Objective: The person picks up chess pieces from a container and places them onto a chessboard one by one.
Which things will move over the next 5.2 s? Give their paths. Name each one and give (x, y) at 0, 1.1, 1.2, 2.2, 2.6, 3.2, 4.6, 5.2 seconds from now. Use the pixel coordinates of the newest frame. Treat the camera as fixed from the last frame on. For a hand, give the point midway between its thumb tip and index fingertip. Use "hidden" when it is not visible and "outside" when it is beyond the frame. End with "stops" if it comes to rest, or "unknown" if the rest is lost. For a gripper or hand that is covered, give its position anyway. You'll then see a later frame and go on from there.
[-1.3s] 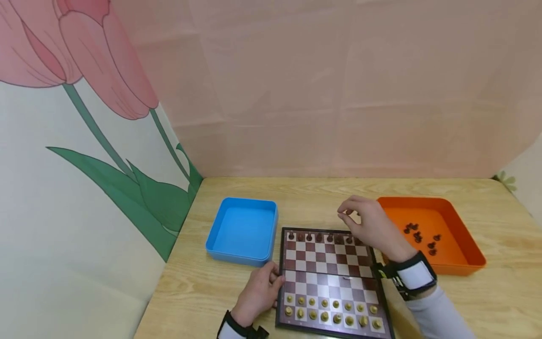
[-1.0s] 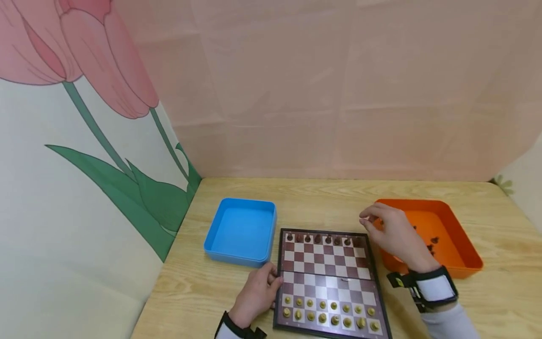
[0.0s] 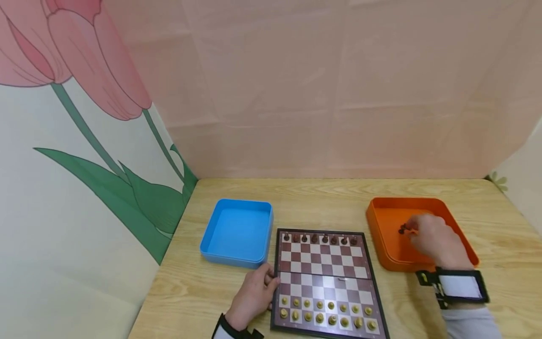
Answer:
dark brown chess pawn: hidden (411, 235) (411, 236) (378, 233) (365, 238) (357, 248) stops
right hand: (422, 234) (427, 237) (425, 237) (391, 235) (378, 242) (369, 248) (369, 242) (394, 224)

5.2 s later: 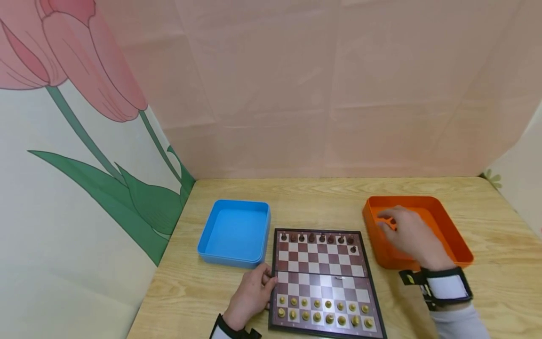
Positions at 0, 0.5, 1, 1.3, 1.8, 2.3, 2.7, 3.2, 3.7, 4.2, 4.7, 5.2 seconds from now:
dark brown chess pawn: hidden hidden hidden hidden (404, 239) (402, 234) (384, 231) (358, 237) (346, 244) (342, 248) stops
right hand: (390, 222) (413, 228) (419, 236) (420, 235) (421, 236) (415, 234) (397, 232) (371, 239) (361, 243) (355, 246) stops

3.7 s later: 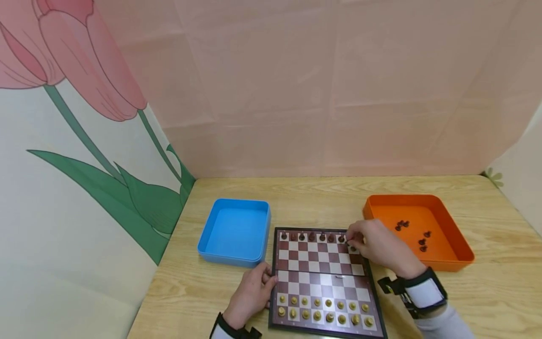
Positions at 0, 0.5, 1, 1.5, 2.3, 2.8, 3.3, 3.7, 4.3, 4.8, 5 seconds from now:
dark brown chess pawn: (398, 228) (398, 228) (398, 228) (398, 228) hidden hidden (396, 229) (396, 231) (395, 230) (391, 224) (384, 222)
right hand: (361, 242) (355, 245) (355, 247) (355, 246) (383, 227) (408, 224) (411, 229) (411, 230) (411, 229) (404, 223) (399, 221)

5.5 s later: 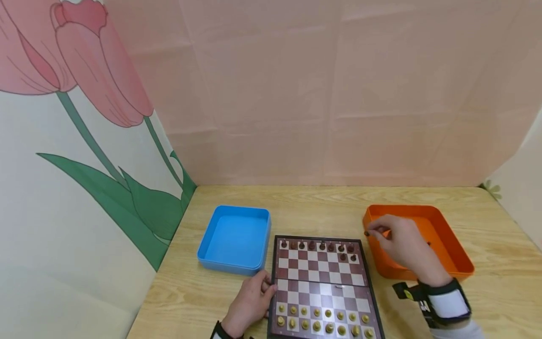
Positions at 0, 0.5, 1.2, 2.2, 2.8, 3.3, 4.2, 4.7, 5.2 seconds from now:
dark brown chess pawn: (368, 233) (351, 236) (336, 245) (333, 255) stops
right hand: (382, 233) (366, 237) (351, 246) (346, 255) (345, 255) (348, 252) (386, 231) (401, 228) (409, 232)

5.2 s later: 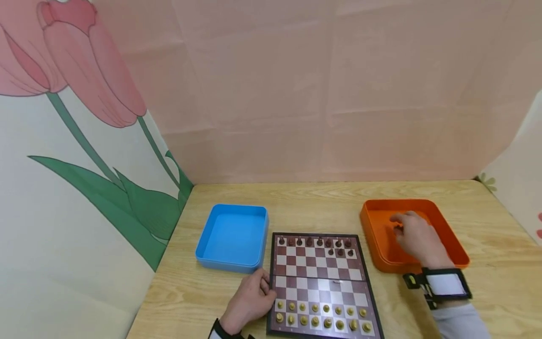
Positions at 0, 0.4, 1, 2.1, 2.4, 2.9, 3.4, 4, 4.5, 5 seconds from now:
dark brown chess pawn: (397, 229) (396, 228) (395, 229) (385, 222) (370, 222) (348, 229) (328, 239) (321, 245) (320, 249) (320, 250)
right hand: (405, 226) (408, 230) (410, 231) (399, 222) (386, 222) (363, 230) (341, 241) (336, 246) stops

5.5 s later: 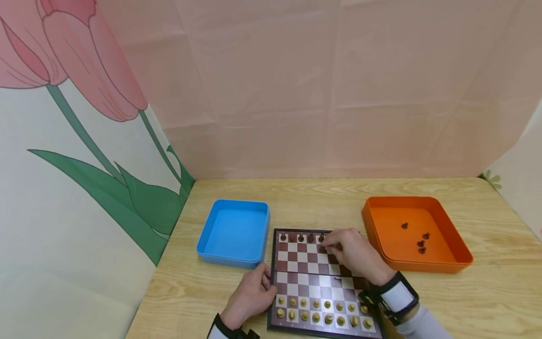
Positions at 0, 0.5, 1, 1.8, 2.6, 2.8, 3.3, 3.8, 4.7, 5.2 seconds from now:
dark brown chess pawn: (405, 226) (405, 226) (405, 226) (405, 226) hidden hidden hidden hidden (396, 223) (370, 218)
right hand: (339, 247) (337, 248) (339, 246) (362, 234) (388, 220) (392, 219) (406, 227) (413, 231) (410, 224) (385, 220)

